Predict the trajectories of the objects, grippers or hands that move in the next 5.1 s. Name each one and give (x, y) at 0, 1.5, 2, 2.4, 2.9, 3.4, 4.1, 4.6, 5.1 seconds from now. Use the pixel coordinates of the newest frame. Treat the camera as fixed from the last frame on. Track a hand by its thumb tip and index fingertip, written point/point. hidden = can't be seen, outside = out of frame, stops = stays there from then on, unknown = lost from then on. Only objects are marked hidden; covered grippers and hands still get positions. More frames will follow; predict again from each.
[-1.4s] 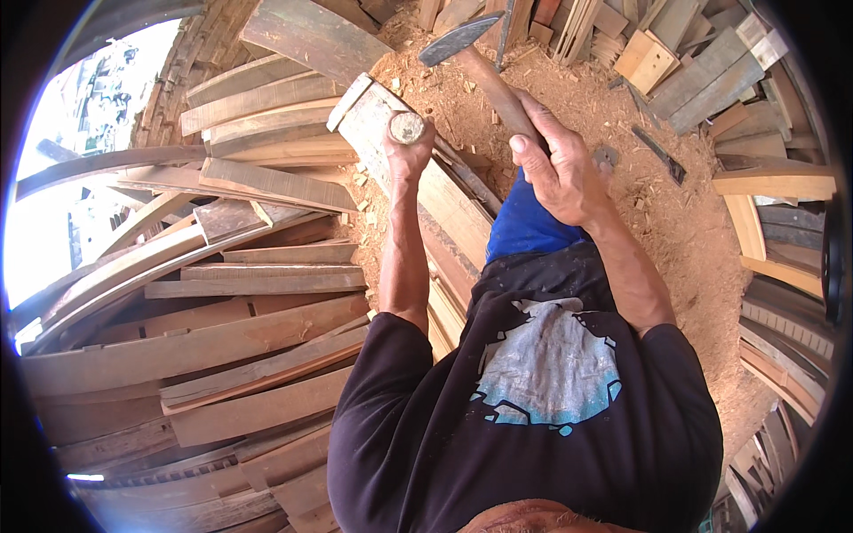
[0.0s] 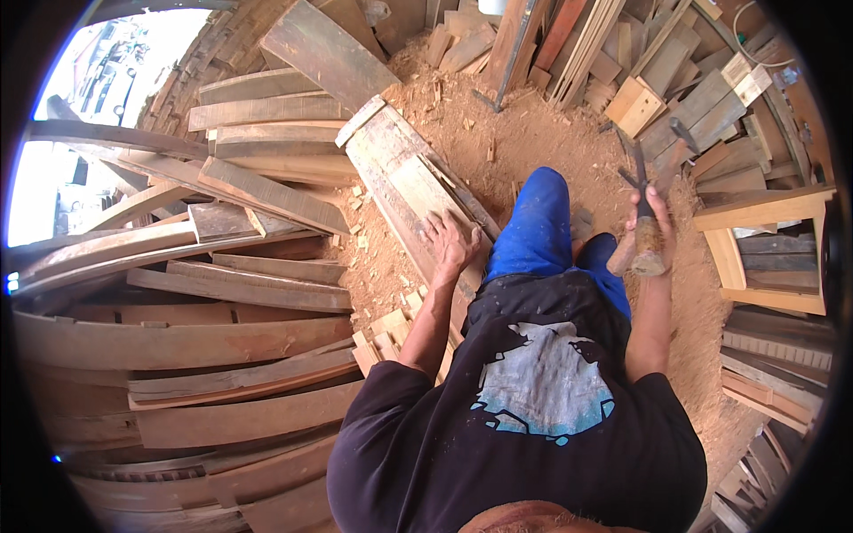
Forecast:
hammer with wooden handle: (669, 167) (561, 104) (537, 92) (520, 172) (516, 341) (502, 330) (698, 343) (666, 381) (655, 438)
chisel with round wooden handle: (646, 233) (597, 161) (581, 139) (621, 218) (594, 356) (577, 421) (556, 401) (548, 400) (558, 391)
left hand: (481, 228)/(444, 206) (486, 240)/(445, 223) (585, 164)/(543, 120) (634, 215)/(609, 211) (600, 347)/(586, 356) (585, 405)/(565, 409) (569, 397)/(558, 396) (567, 400)/(548, 397) (569, 395)/(554, 391)
right hand: (651, 189)/(644, 188) (571, 132)/(573, 134) (552, 121)/(548, 125) (545, 182)/(545, 186) (507, 378)/(512, 370) (505, 353)/(503, 346) (694, 353)/(693, 351) (666, 393)/(663, 388) (643, 447)/(642, 445)

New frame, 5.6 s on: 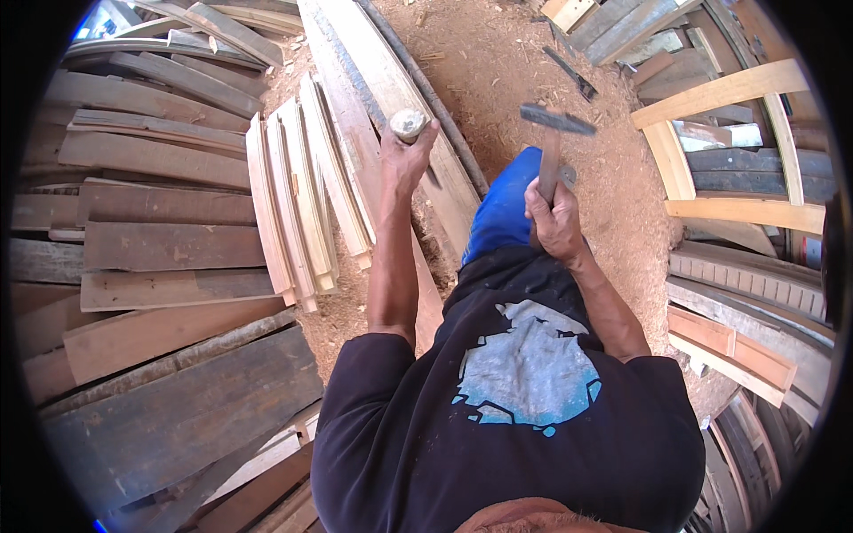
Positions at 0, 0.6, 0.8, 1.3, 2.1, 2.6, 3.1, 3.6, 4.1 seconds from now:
hammer with wooden handle: (550, 160) (637, 81) (633, 79) (498, 109) (588, 79) (617, 83) (568, 86) (511, 119) (590, 91)
chisel with round wooden handle: (408, 127) (449, 98) (450, 98) (457, 117) (459, 97) (461, 101) (476, 115) (472, 123) (464, 103)
left hand: (438, 125)/(422, 127) (473, 99)/(464, 99) (471, 100)/(464, 101) (481, 118)/(474, 112) (482, 101)/(470, 99) (483, 107)/(475, 102) (493, 123)/(486, 114) (492, 128)/(484, 121) (485, 109)/(476, 104)
right hand: (531, 190)/(532, 195) (633, 131)/(638, 84) (630, 127)/(633, 82) (531, 142)/(524, 102) (594, 128)/(594, 96) (617, 125)/(620, 91) (565, 141)/(573, 104) (535, 157)/(534, 123) (594, 139)/(596, 111)

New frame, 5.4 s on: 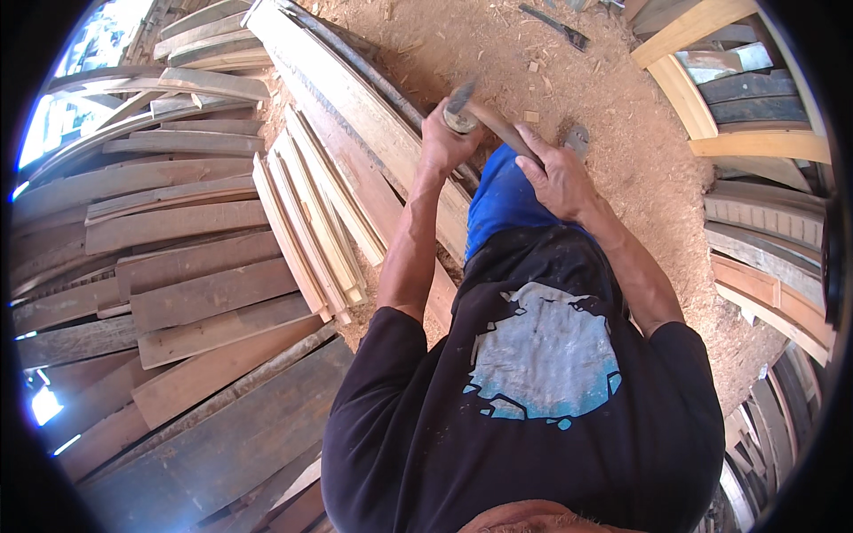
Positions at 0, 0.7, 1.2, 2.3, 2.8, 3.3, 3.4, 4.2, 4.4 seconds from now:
hammer with wooden handle: (493, 123) (499, 98) (556, 72) (498, 120) (491, 155) (558, 98) (567, 91) (502, 101) (501, 88)
chisel with round wooden handle: (458, 121) (429, 112) (436, 113) (461, 149) (451, 149) (416, 106) (416, 102) (435, 110) (441, 126)
left hand: (479, 122)/(468, 114) (450, 108)/(439, 106) (462, 113)/(450, 111) (481, 149)/(471, 140) (475, 147)/(464, 138) (446, 100)/(430, 100) (446, 99)/(432, 98) (459, 111)/(446, 106) (458, 120)/(446, 116)
right hand: (532, 148)/(538, 112) (524, 151)/(524, 117) (563, 133)/(566, 91) (522, 171)/(524, 128) (527, 185)/(528, 146) (562, 152)/(565, 118) (568, 145)/(571, 109) (523, 145)/(526, 103) (528, 142)/(526, 99)

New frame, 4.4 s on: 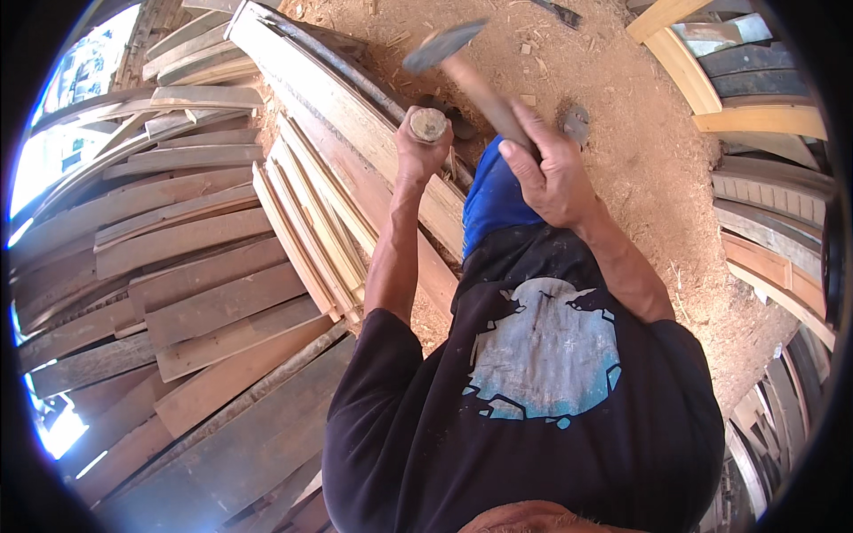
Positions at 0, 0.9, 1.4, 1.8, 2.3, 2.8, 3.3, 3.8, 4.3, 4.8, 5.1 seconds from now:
hammer with wooden handle: (476, 89) (465, 129) (483, 135) (561, 122) (575, 143) (568, 148) (565, 88) (599, 133) (601, 119) (560, 157) (569, 153)
chisel with round wooden handle: (428, 127) (437, 140) (413, 136) (565, 219) (568, 221) (561, 218) (547, 168) (631, 157) (644, 137) hidden hidden
left hand: (445, 119)/(433, 115) (460, 138)/(448, 135) (435, 126)/(427, 130) (565, 225)/(561, 184) (460, 174)/(443, 163) (445, 162)/(426, 159) (478, 186)/(431, 173) (474, 196)/(429, 177) (511, 247)/(463, 253) (569, 317)/(535, 321) (551, 290)/(512, 289)
right hand: (508, 146)/(504, 98) (501, 174)/(496, 132) (500, 191)/(500, 166) (544, 162)/(538, 164) (553, 179)/(558, 182) (550, 180)/(551, 185) (545, 133)/(546, 135) (622, 152)/(621, 142) (626, 136)/(626, 128) (589, 151)/(585, 144) (601, 155)/(596, 146)

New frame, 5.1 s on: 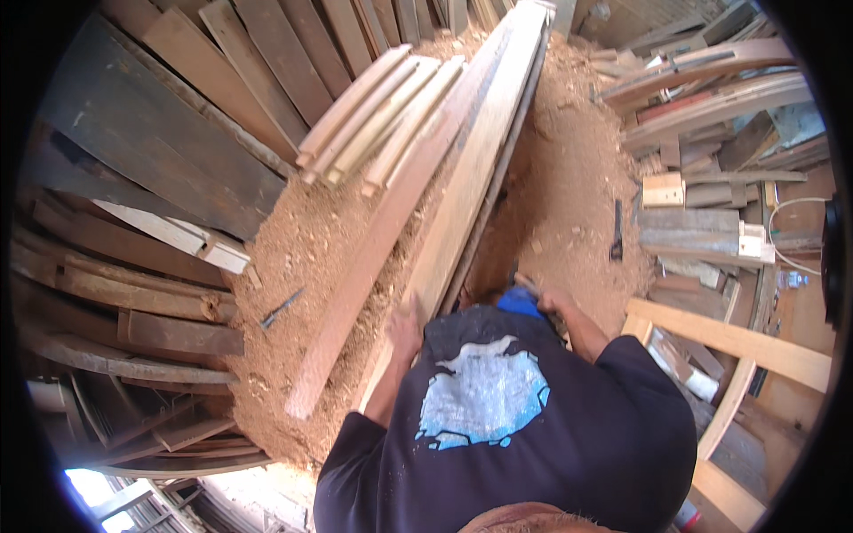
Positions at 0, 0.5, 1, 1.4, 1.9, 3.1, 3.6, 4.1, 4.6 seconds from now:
hammer with wooden handle: (528, 284) (548, 298) (588, 284) (588, 278) (590, 274) (559, 263) (559, 274) (541, 280) (499, 318)
left hand: (424, 328)/(410, 295) (440, 317)/(418, 269) (443, 292)/(411, 269) (440, 290)/(410, 267) (438, 290)/(408, 267) (439, 295)/(413, 268) (434, 304)/(412, 274) (440, 304)/(409, 289) (400, 406)/(364, 390)
right hand: (541, 306)/(544, 300) (557, 321)/(561, 316) (591, 309)/(593, 307) (595, 314)/(598, 314) (592, 306)/(595, 306) (568, 285)/(569, 283) (572, 297)/(574, 297) (560, 294)/(562, 288) (520, 322)/(507, 316)

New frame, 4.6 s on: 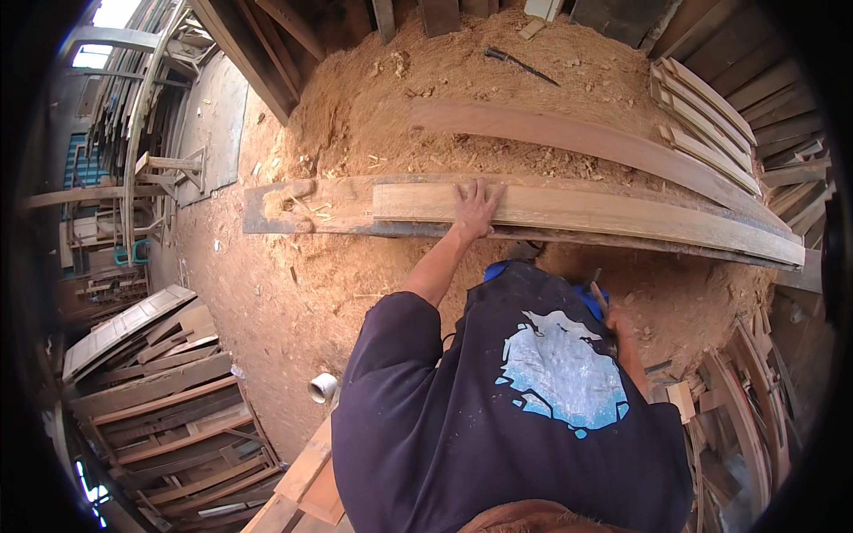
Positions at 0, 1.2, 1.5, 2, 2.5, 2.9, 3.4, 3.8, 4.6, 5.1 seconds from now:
hammer with wooden handle: (598, 294) (493, 315) (469, 328) (387, 320) (368, 331) (397, 323) (382, 295) (291, 337) (266, 355) (286, 346)
chisel with round wooden handle: hidden hidden hidden hidden (339, 324) (369, 295) (348, 269) (413, 252) (424, 245) (421, 247)
left hand: (491, 226)/(502, 181) (471, 230)/(502, 192) (465, 230)/(496, 205) (412, 193)/(459, 195) (416, 197)/(464, 197) (416, 207)/(463, 209) (338, 273)/(349, 287) (401, 267)/(412, 262) (412, 260)/(423, 256) (407, 258)/(419, 258)
right hand: (603, 316)/(601, 301) (487, 335)/(492, 338) (448, 341)/(451, 343) (367, 321)/(365, 322) (353, 325)/(352, 326) (385, 305)/(389, 301) (364, 281)/(369, 276) (279, 305)/(304, 338) (257, 321)/(274, 362) (279, 309)/(292, 347)

